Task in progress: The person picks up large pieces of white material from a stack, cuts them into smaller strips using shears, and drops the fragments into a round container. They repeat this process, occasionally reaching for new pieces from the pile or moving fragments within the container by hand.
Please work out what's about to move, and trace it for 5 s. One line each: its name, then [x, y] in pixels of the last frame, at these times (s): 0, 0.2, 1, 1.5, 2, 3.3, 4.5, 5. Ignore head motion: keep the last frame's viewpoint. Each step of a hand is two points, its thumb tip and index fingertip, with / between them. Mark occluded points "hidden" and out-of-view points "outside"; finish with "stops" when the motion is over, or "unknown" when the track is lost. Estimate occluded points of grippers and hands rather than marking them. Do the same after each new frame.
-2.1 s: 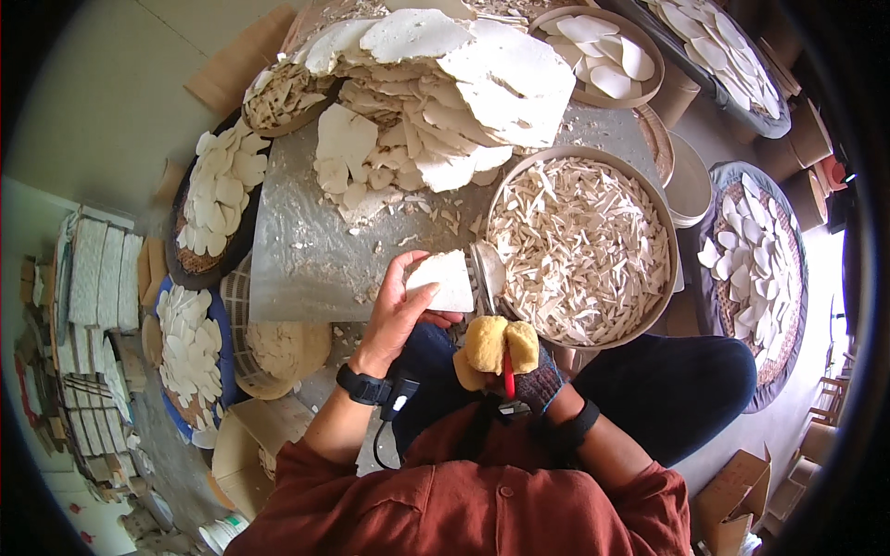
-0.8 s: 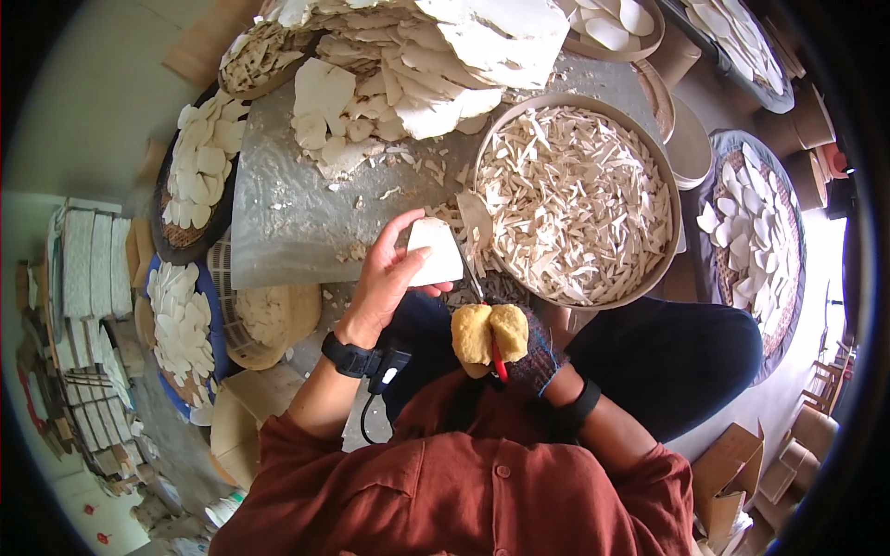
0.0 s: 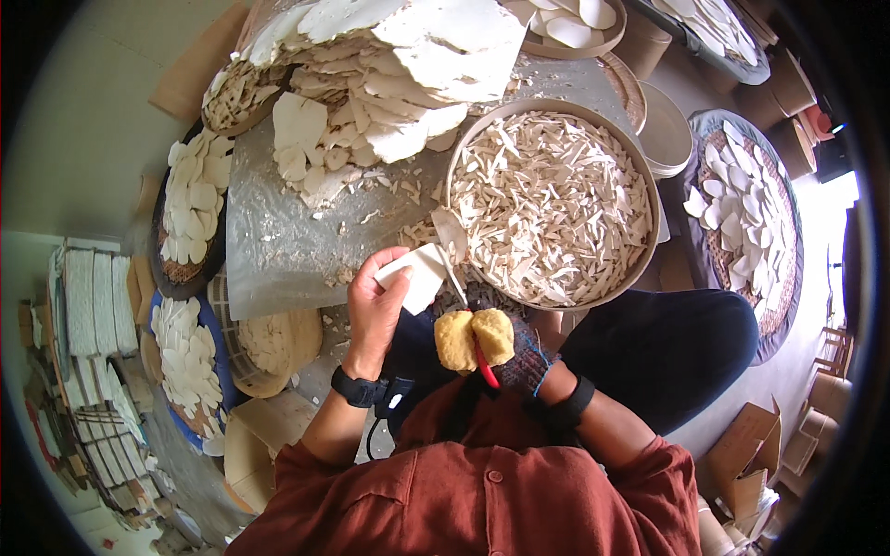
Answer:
shears with yellow padded handles: [470, 327] [466, 333] [457, 387] [439, 369] [492, 321] [477, 329] [479, 327] [466, 341]
tapered white offcut: [449, 231] [449, 231] [408, 226] [387, 225] [432, 239] [417, 253] [423, 266] [346, 286]
left hand: [409, 270]/[408, 251] [402, 271]/[405, 255] [443, 258]/[464, 227] [370, 220]/[368, 215] [420, 258]/[410, 232] [413, 255]/[396, 234] [419, 265]/[422, 244] [345, 279]/[351, 274]
right hand: [463, 358]/[458, 335] [456, 366]/[451, 339] [465, 406]/[453, 373] [445, 379]/[438, 351] [494, 329]/[472, 317] [464, 357]/[456, 339] [465, 357]/[455, 340] [489, 335]/[462, 326]

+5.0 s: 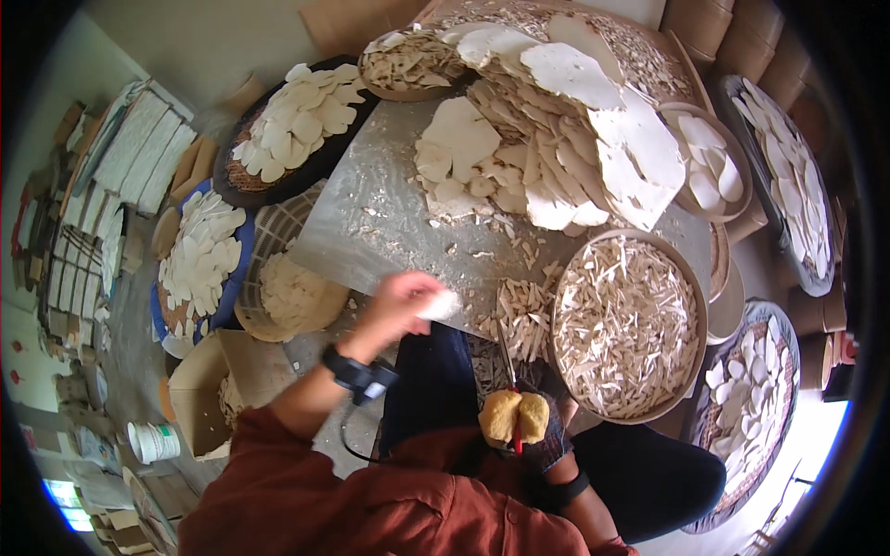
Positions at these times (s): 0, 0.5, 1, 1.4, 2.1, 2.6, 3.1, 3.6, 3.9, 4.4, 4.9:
shears with yellow padded handles: [513, 403] [500, 397] [504, 385] [510, 388] [509, 386] [515, 385] [511, 388] [507, 387] [492, 398] [494, 444] [516, 434]
small white fragment: hidden hidden [480, 284] [502, 316] [511, 316] [507, 319] [507, 311] [503, 314] [473, 316] hidden hidden
left hand: [436, 295]/[440, 293] [451, 202]/[443, 191] [470, 287]/[472, 270] [498, 323]/[498, 302] [508, 318]/[510, 295] [502, 313]/[506, 297] [504, 310]/[505, 296] [498, 314]/[504, 299] [464, 313]/[467, 304] [579, 303]/[579, 300] [502, 231]/[500, 227]
right hand: [536, 407]/[515, 389] [488, 416]/[497, 388] [502, 401]/[493, 376] [507, 402]/[499, 383] [499, 403]/[495, 381] [505, 397]/[498, 375] [490, 401]/[490, 383] [491, 398]/[485, 381] [482, 408]/[477, 389] [484, 447]/[484, 421] [505, 432]/[497, 406]

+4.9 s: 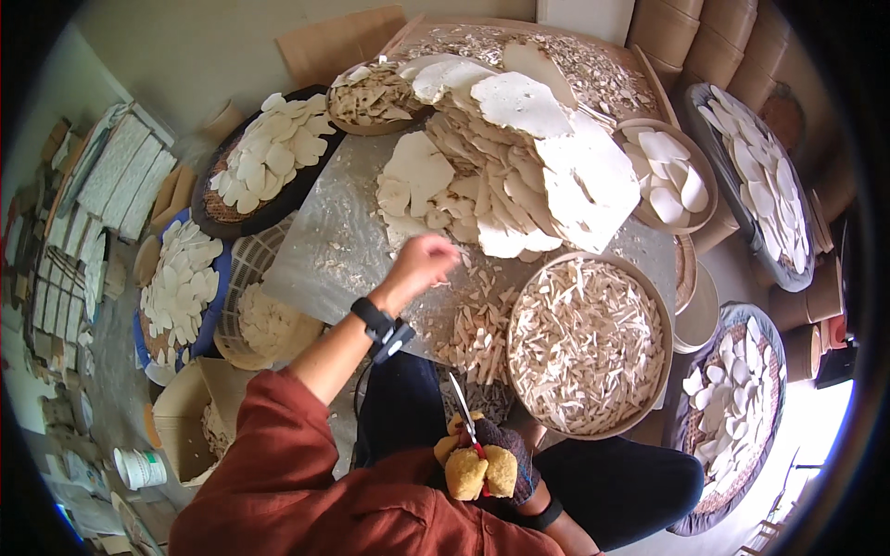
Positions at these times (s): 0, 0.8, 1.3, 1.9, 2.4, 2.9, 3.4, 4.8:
shears with yellow padded handles: [477, 453] [471, 399] [479, 406] [474, 409] [468, 408] [470, 411] [478, 405] [478, 400]
jagged white piece with brown marks: hidden [417, 239] [420, 236] [426, 241] [458, 315] [406, 250] [399, 260] [468, 310]
left hand: [458, 260]/[457, 257] [435, 321]/[442, 318] [410, 239]/[412, 234] [414, 254]/[417, 249] [440, 324]/[442, 313] [394, 251]/[389, 241] [389, 257]/[387, 252] [463, 313]/[463, 299]
right hand: [466, 451]/[458, 428] [487, 404]/[464, 389] [494, 411]/[472, 399] [481, 421]/[465, 403] [465, 424]/[457, 407] [479, 418]/[463, 407] [474, 426]/[463, 405] [511, 400]/[475, 385]

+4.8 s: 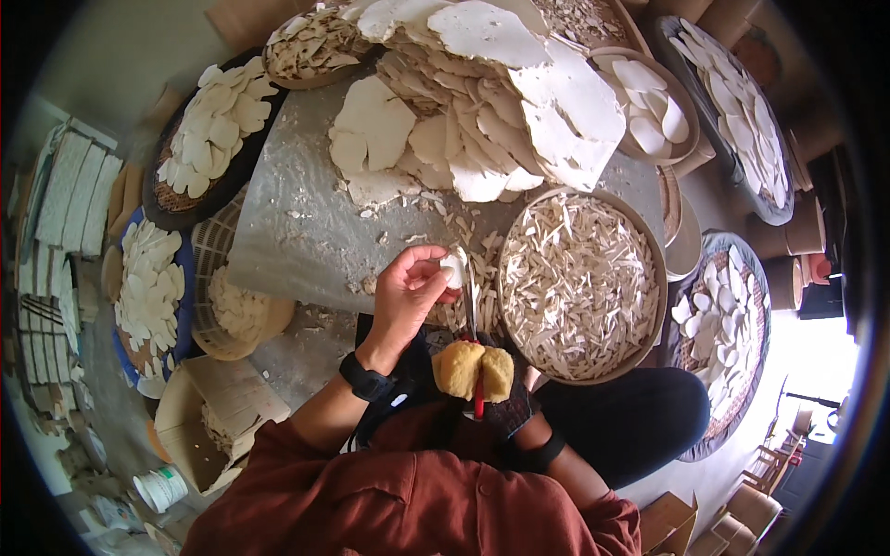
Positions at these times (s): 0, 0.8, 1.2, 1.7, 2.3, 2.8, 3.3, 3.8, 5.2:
shears with yellow padded handles: [474, 356] [499, 371] [503, 378] [499, 371] [465, 379] [467, 378] [477, 369] [507, 379] [500, 386]
jagged white piece with brown marks: [453, 267] [484, 316] [509, 303] [511, 297] hidden hidden hidden hidden hidden
rounded white slice: hidden hidden hidden hidden hidden [345, 152] [403, 236] [489, 310] [496, 319]
left hand: [447, 269]/[444, 252] [477, 312]/[482, 297] [503, 296]/[502, 284] [507, 303]/[512, 286] [244, 219]/[244, 205] [347, 162]/[328, 157] [388, 228]/[388, 208] [495, 312]/[492, 271] [503, 319]/[510, 295]
right hand: [509, 353]/[467, 339] [513, 361]/[494, 349] [491, 387]/[491, 363] [518, 363]/[500, 351] [458, 398]/[457, 380] [462, 393]/[460, 370] [477, 384]/[463, 363] [555, 353]/[508, 339] [527, 364]/[504, 353]

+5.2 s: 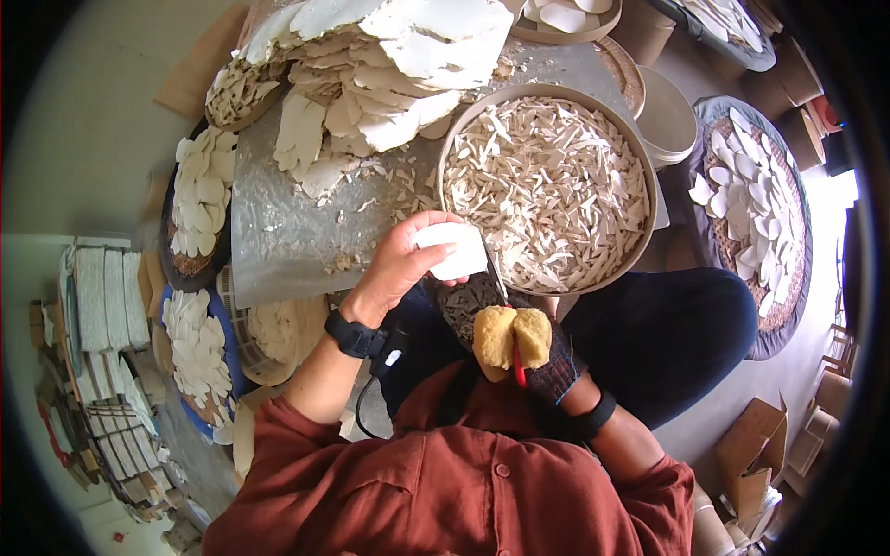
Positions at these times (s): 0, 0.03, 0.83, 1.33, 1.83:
rounded white slice: [452, 250] [453, 249] [461, 253] [459, 269] [453, 244]
right hand: [530, 293]/[502, 289] [527, 294]/[499, 290] [552, 273]/[506, 264] [521, 307]/[485, 299] [536, 276]/[499, 271]

